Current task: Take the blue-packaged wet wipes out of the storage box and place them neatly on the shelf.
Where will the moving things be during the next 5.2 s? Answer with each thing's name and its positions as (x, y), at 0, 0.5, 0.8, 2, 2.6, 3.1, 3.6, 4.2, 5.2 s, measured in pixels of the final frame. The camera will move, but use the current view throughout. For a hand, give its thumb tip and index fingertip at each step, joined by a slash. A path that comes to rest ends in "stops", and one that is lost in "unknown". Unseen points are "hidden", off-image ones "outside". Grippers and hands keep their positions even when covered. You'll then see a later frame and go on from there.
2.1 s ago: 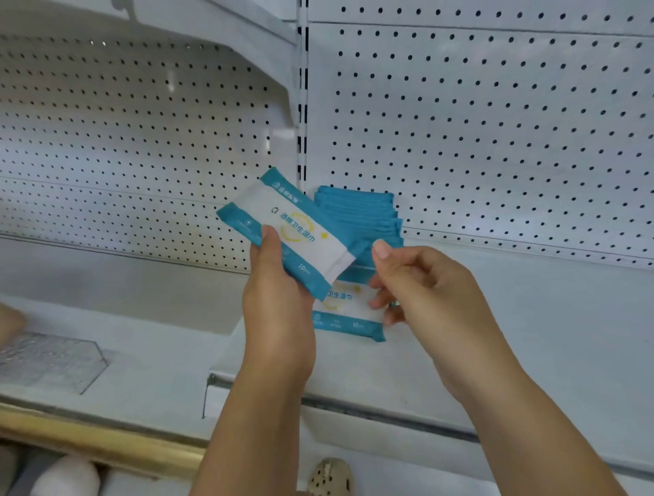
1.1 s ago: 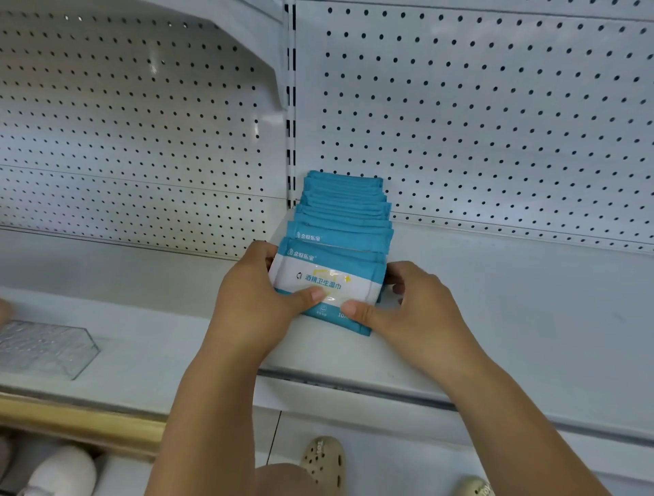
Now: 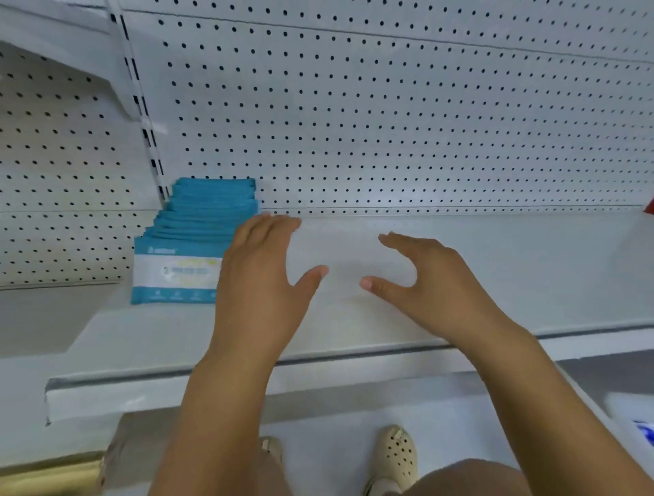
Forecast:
blue wet wipe pack: hidden hidden hidden hidden outside outside (606, 280) (307, 218) (192, 268)
blue wet wipe pack: hidden hidden hidden hidden hidden hidden hidden (255, 239) (77, 297)
bunch of blue wet wipe packs: hidden hidden hidden outside outside outside (551, 274) (255, 244) (63, 306)
left hand: (322, 268)/(293, 225) (608, 375)/(588, 326) outside outside outside outside (576, 231)/(575, 249) (255, 214)/(264, 210) (40, 283)/(49, 300)
right hand: (361, 279)/(377, 228) outside outside outside outside outside (574, 281)/(562, 270) (320, 220)/(324, 219) (202, 268)/(217, 247)

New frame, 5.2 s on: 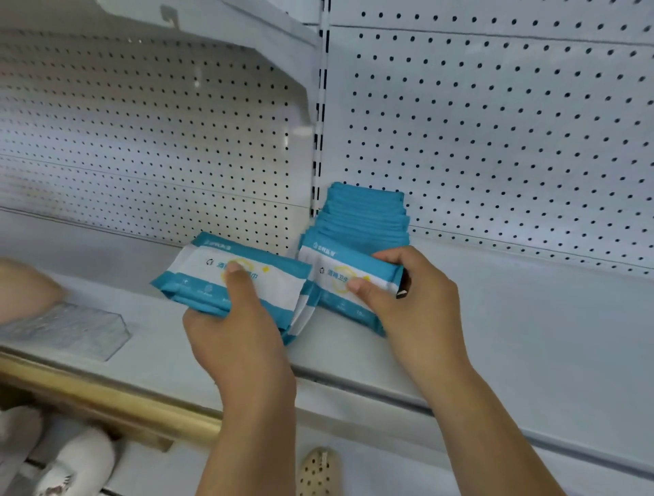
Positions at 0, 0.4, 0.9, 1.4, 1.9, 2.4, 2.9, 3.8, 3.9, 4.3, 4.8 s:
blue wet wipe pack: (349, 279) (335, 285) (326, 292) (316, 300) hidden hidden hidden hidden hidden hidden hidden
blue wet wipe pack: (243, 278) (243, 282) (310, 264) (365, 281) (340, 295) (359, 302) (365, 304) (313, 312) hidden hidden hidden
blue wet wipe pack: hidden hidden hidden (251, 288) (255, 290) (291, 271) (298, 278) (356, 277) (350, 294) (347, 301) (301, 303)
bunch of blue wet wipe packs: (237, 286) (234, 289) (272, 284) (236, 306) (239, 308) (277, 291) (285, 291) (229, 300) (215, 302) (220, 303) (344, 280)
left hand: (229, 263)/(227, 278) (226, 264)/(225, 278) (283, 251)/(286, 258) (207, 284)/(215, 294) (212, 284)/(219, 297) (256, 251)/(274, 265) (260, 252)/(270, 265) (196, 289)/(202, 293) (185, 293)/(189, 296) (190, 293)/(194, 295) (334, 270)/(325, 258)
right hand: (352, 279)/(371, 262) (336, 281)/(360, 250) (336, 270)/(340, 265) (386, 283)/(396, 288) (349, 293)/(371, 295) (345, 308)/(369, 298) (371, 289)/(391, 288) (376, 292)/(394, 292) (369, 300)/(385, 296) (361, 304)/(376, 279) (387, 280)/(399, 257)

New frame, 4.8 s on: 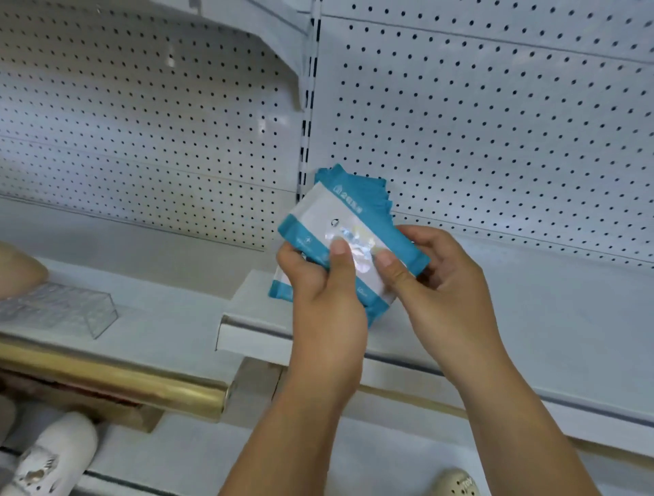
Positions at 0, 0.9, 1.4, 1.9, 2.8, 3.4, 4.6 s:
bunch of blue wet wipe packs: (352, 243) (416, 210) (418, 205) (416, 199) stops
left hand: (334, 242)/(325, 232) (391, 255)/(373, 233) (400, 247)/(382, 228) (565, 353)/(543, 322) outside outside outside
right hand: (382, 249)/(391, 231) (426, 206)/(434, 199) (442, 211)/(456, 198) (596, 353)/(592, 317) outside outside outside

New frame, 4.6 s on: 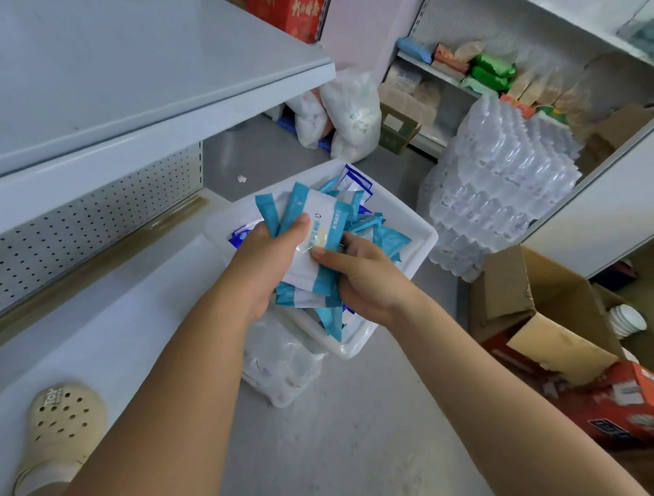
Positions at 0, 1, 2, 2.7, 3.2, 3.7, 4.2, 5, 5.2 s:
blue wet wipe pack: (315, 240) (231, 224) hidden hidden hidden hidden hidden hidden hidden
bunch of blue wet wipe packs: (305, 248) (228, 236) hidden hidden hidden hidden hidden hidden hidden
left hand: (316, 210)/(311, 223) (241, 204)/(224, 205) unknown
right hand: (313, 254)/(303, 241) (345, 219)/(345, 220) unknown

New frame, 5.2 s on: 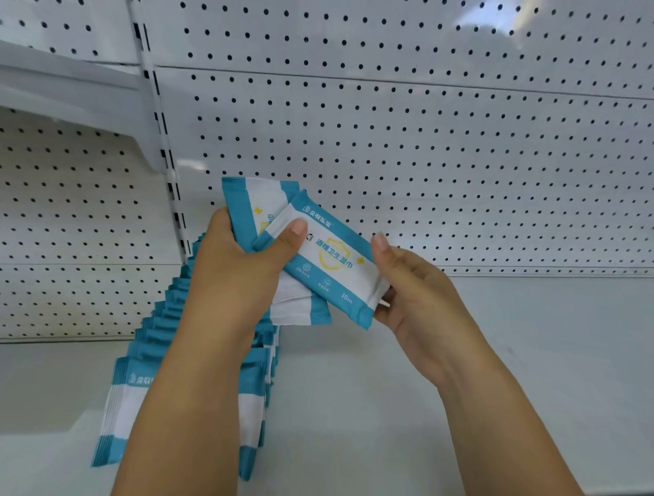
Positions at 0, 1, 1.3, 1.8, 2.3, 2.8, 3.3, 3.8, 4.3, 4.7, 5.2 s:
blue wet wipe pack: (327, 258) (315, 263) (317, 261) (327, 256) (327, 256) (327, 256) (327, 256) (327, 256) hidden hidden hidden
blue wet wipe pack: (261, 210) (194, 225) (201, 227) (211, 224) (333, 245) (373, 230) (339, 316) (344, 264) (321, 263) (322, 264) hidden
bunch of blue wet wipe packs: (278, 256) (206, 246) (213, 245) (224, 243) (322, 261) (317, 268) (282, 253) (175, 253) (184, 259) (220, 260) (308, 314)
left hand: (299, 219)/(274, 209) (205, 207)/(190, 216) (215, 210)/(201, 219) (225, 206)/(216, 216) (329, 233)/(315, 216) (337, 243)/(313, 217) (306, 248)/(288, 227) (180, 216)/(179, 217) (201, 220)/(202, 225) (244, 227)/(245, 222) (329, 294)/(318, 247)
right hand: (377, 245)/(359, 252) (335, 259)/(352, 253) (341, 260)/(361, 248) (360, 236)/(378, 234) (356, 241)/(363, 245) (381, 252)/(383, 243) (375, 304)/(371, 293) (365, 254)/(372, 248) (335, 256)/(345, 245) (351, 228)/(353, 224) (364, 232)/(349, 282)

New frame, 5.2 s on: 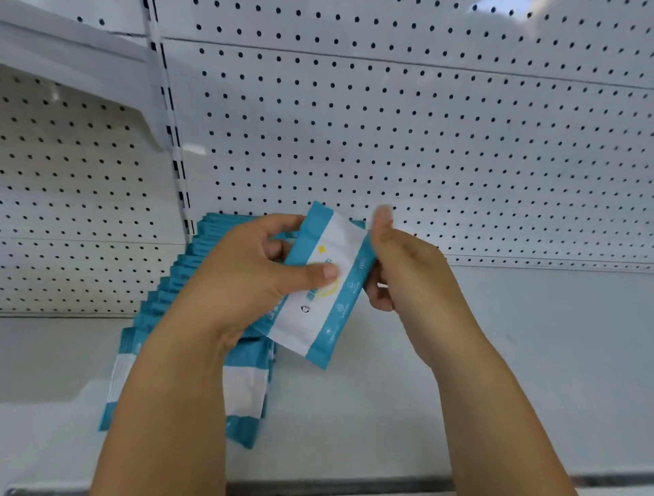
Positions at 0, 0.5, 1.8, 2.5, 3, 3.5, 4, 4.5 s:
bunch of blue wet wipe packs: (319, 284) (348, 254) (319, 255) (386, 276) hidden hidden hidden hidden
left hand: (336, 272)/(326, 226) (317, 233)/(311, 232) (286, 247)/(265, 233) outside/(637, 348) outside outside outside outside
right hand: (374, 212)/(355, 263) (365, 252)/(374, 242) (333, 262)/(366, 251) outside outside outside outside outside

